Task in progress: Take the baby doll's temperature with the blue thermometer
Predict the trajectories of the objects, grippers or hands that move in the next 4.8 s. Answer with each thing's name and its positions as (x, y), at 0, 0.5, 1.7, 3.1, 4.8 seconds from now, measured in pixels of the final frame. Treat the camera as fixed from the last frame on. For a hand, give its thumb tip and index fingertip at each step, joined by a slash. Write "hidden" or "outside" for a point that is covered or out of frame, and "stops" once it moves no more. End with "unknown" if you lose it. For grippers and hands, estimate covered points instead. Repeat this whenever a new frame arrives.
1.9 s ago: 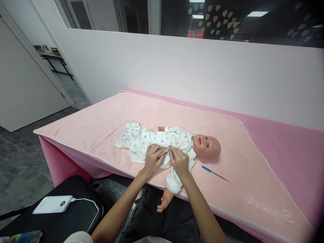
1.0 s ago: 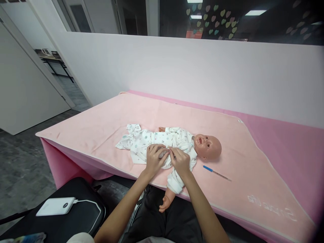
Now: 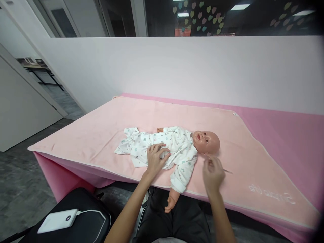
blue-tipped thermometer: (222, 169) (215, 168) (239, 176) (205, 160) (218, 165)
left hand: (169, 153)/(170, 152) (169, 153)/(168, 151) (163, 151)/(166, 152) unknown
right hand: (208, 160)/(206, 155) (228, 176)/(226, 177) (233, 162)/(234, 180) (223, 157)/(223, 172) (227, 162)/(226, 176)

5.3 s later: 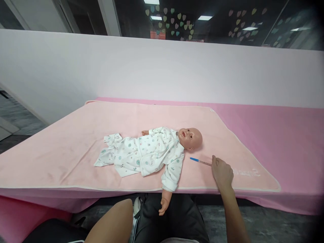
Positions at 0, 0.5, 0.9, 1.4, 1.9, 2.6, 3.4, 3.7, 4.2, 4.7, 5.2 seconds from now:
right hand: (213, 157)/(214, 163) (185, 143)/(182, 139) (179, 143)/(177, 137) (177, 145)/(173, 141) (176, 144)/(173, 141) (176, 144)/(173, 142) (180, 144)/(178, 141) (182, 145)/(178, 142) (170, 151)/(164, 146) (169, 148)/(165, 145) (172, 149)/(167, 145)

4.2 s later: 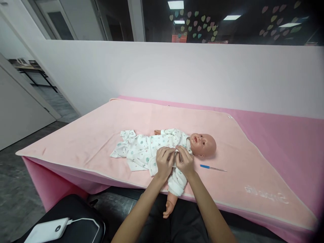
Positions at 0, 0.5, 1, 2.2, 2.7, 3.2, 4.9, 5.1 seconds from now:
left hand: (174, 152)/(175, 151) (174, 152)/(174, 151) (165, 154)/(167, 151) (163, 157)/(166, 156) (159, 157)/(162, 157) (160, 154)/(163, 152) (173, 137)/(171, 137) (178, 157)/(175, 153)
right hand: (180, 154)/(175, 148) (179, 151)/(175, 148) (182, 153)/(177, 147) (167, 156)/(167, 155) (178, 154)/(177, 150) (224, 178)/(223, 173) (178, 132)/(179, 131) (187, 141)/(186, 141)

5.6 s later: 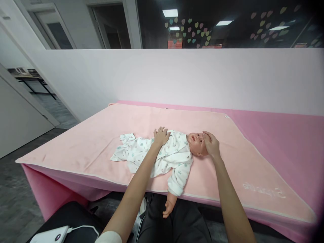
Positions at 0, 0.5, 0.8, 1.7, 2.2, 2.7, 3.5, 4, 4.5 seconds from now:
left hand: (169, 130)/(168, 129) (168, 131)/(166, 134) (168, 131)/(165, 138) (161, 132)/(160, 136) (162, 132)/(161, 134) (162, 132)/(161, 135) (161, 131)/(158, 136) (162, 131)/(160, 135) (162, 130)/(161, 129)
right hand: (204, 134)/(203, 132) (211, 137)/(205, 138) (215, 137)/(210, 137) (215, 136)/(209, 135) (213, 136)/(205, 137) (211, 137)/(205, 138) (211, 137)/(206, 136) (226, 138)/(215, 133) (211, 137)/(206, 136)

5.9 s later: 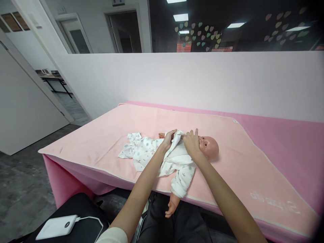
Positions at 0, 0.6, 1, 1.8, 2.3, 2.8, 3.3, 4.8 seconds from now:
blue-tipped thermometer: hidden (210, 149) (220, 173) stops
left hand: (177, 129)/(177, 134) (186, 140)/(186, 138) (189, 145)/(190, 145) (186, 143)/(187, 142) (187, 147)/(188, 142) (185, 146)/(188, 143) (184, 146)/(187, 145) (184, 143)/(186, 143)
right hand: (187, 138)/(183, 141) (230, 154)/(225, 152) (235, 177)/(232, 178) (188, 145)/(186, 142) (188, 146)/(187, 142) (188, 146)/(186, 143) (188, 147)/(186, 144) (187, 148)/(186, 147)

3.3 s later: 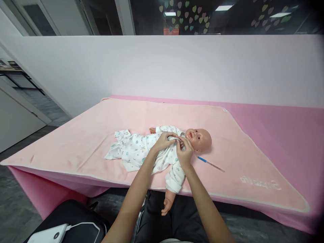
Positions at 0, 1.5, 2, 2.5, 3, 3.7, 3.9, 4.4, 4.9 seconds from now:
left hand: (176, 140)/(179, 139) (176, 137)/(178, 137) (175, 148)/(180, 136) (169, 147)/(171, 142) (169, 149)/(171, 144) (168, 148)/(170, 145) stops
right hand: (180, 141)/(178, 138) (179, 143)/(178, 142) (180, 142)/(180, 138) (173, 148)/(168, 143) (174, 145)/(171, 143) stops

